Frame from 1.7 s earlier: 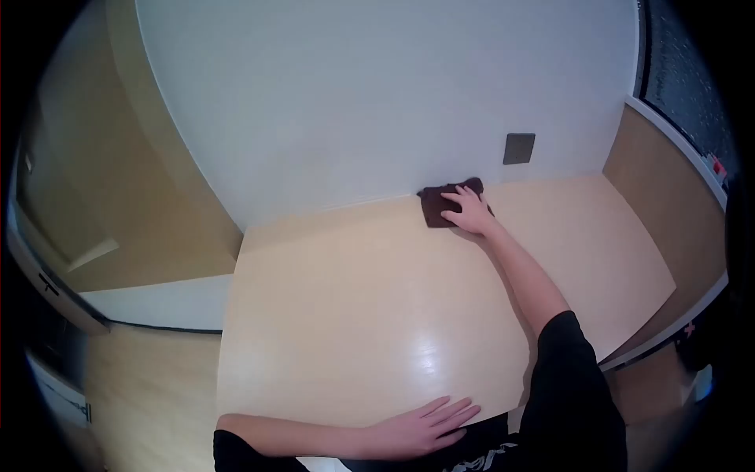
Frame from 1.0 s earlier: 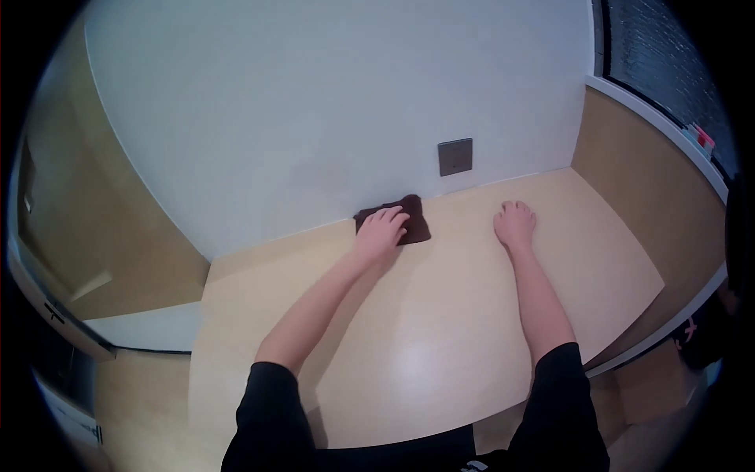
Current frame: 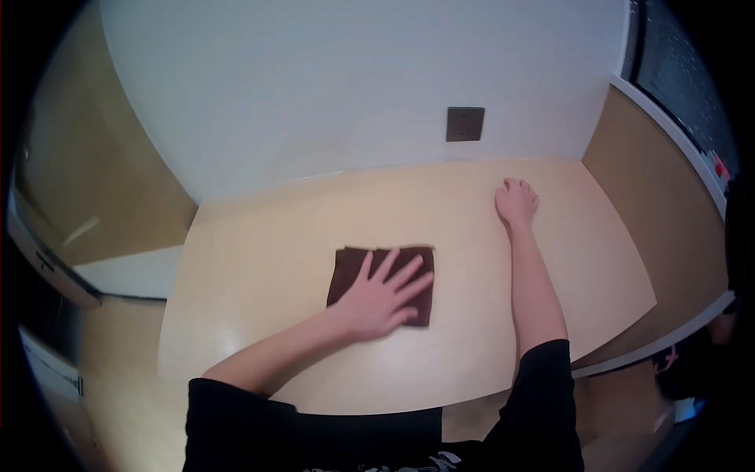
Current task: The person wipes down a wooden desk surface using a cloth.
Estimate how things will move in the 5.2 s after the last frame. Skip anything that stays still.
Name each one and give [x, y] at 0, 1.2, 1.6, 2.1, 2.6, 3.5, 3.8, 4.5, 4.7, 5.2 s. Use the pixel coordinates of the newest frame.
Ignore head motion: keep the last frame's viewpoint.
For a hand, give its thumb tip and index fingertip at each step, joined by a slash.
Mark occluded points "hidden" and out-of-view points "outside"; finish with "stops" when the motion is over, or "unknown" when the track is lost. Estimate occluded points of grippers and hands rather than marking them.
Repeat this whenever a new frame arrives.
dark brown folded cloth: [382, 286] [385, 195] [385, 235] [357, 375] [360, 229] [357, 257] [340, 373] [326, 310] [327, 227] [326, 194]
left hand: [412, 313]/[428, 274] [411, 200]/[410, 180] [411, 249]/[414, 218] [379, 408]/[405, 374] [383, 241]/[390, 213] [380, 273]/[389, 240] [365, 410]/[385, 370] [348, 331]/[361, 294] [347, 236]/[351, 210] [348, 198]/[346, 177]

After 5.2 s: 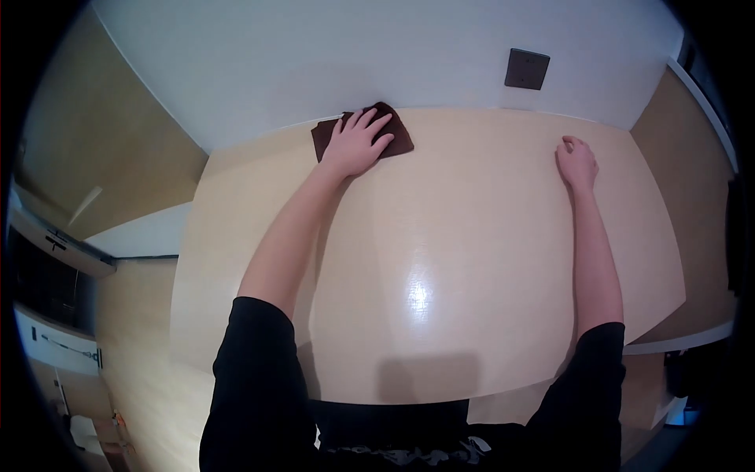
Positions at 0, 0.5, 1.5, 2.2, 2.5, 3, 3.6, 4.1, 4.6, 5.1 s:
dark brown folded cloth: [362, 135] [343, 265] [314, 234] [325, 141] [295, 245] [282, 351] [292, 147] [288, 168] [242, 355] [235, 279]
left hand: [389, 139]/[386, 115] [375, 289]/[387, 239] [342, 257]/[343, 210] [350, 144]/[341, 121] [319, 271]/[322, 225] [310, 375]/[296, 326] [314, 142]/[301, 126] [311, 171]/[299, 144] [269, 385]/[252, 340] [258, 300]/[241, 255]

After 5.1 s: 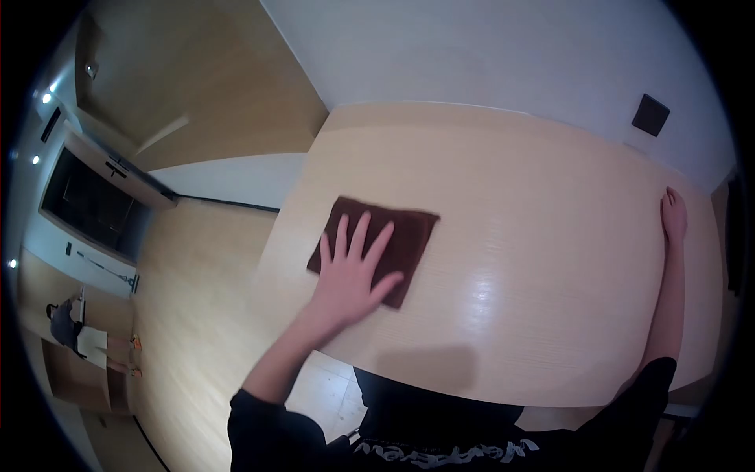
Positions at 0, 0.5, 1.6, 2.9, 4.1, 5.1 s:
dark brown folded cloth: [373, 249] [402, 121] [326, 316] [357, 128] [321, 221] [390, 206]
left hand: [393, 276]/[387, 225] [430, 128]/[410, 104] [354, 340]/[331, 294] [378, 133]/[364, 112] [341, 241]/[336, 199] [410, 233]/[406, 187]

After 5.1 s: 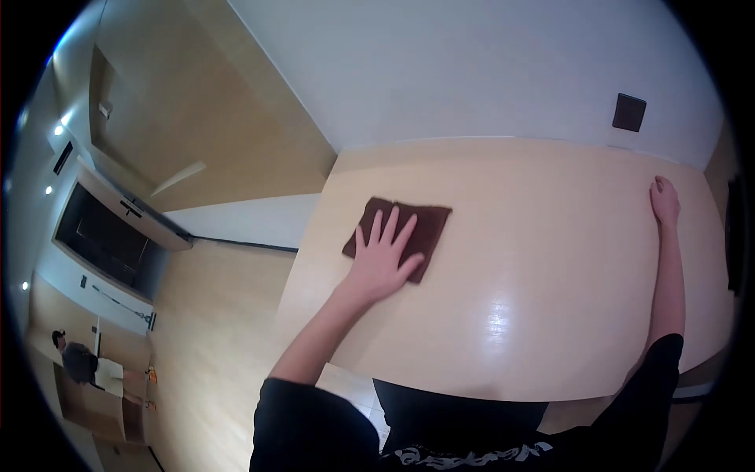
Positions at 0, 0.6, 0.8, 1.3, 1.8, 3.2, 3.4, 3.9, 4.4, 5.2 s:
dark brown folded cloth: [398, 236] [420, 352] [430, 321] [437, 157] [451, 221] [489, 157] [491, 159] [489, 346] [488, 360] [505, 157]
left hand: [417, 258]/[410, 218] [450, 386]/[442, 337] [453, 356]/[459, 305] [463, 158]/[444, 139] [473, 239]/[468, 200] [516, 164]/[502, 140] [518, 166]/[505, 142] [500, 387]/[526, 342] [497, 413]/[533, 377] [535, 167]/[530, 143]

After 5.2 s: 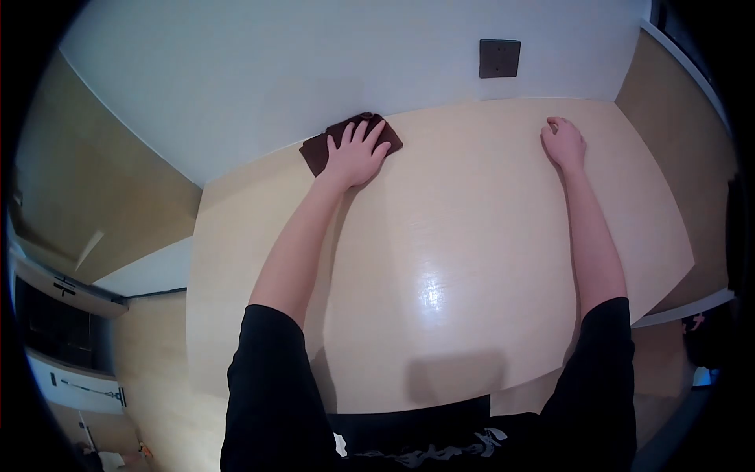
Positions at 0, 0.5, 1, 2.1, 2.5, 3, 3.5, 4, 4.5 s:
dark brown folded cloth: [352, 146] [387, 295] [397, 370] [365, 164] [395, 346] [392, 307] [366, 166] [380, 205] [424, 370]
left hand: [386, 146]/[379, 122] [431, 329]/[436, 279] [440, 404]/[449, 360] [398, 173]/[393, 143] [437, 381]/[447, 332] [433, 331]/[442, 284] [400, 171]/[393, 143] [414, 214]/[410, 178] [468, 412]/[469, 366]

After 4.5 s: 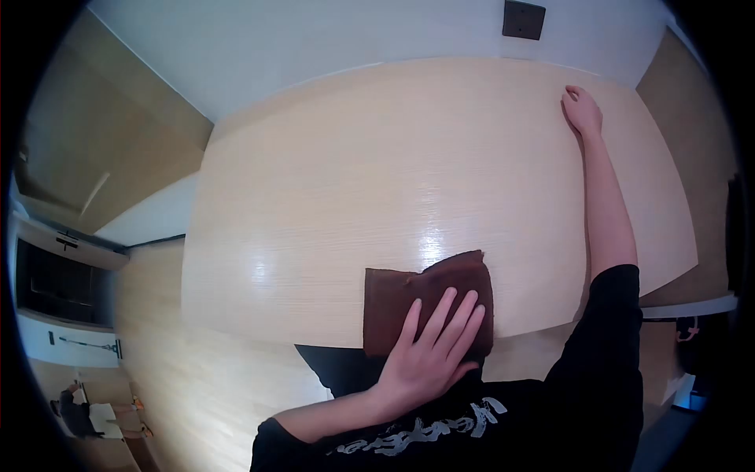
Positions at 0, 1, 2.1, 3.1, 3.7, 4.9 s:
dark brown folded cloth: [428, 310] [383, 84] [354, 309] [353, 100] [308, 310] [316, 91]
left hand: [470, 364]/[477, 309] [419, 86]/[410, 64] [388, 347]/[380, 288] [379, 106]/[369, 79] [345, 354]/[333, 303] [340, 91]/[323, 74]

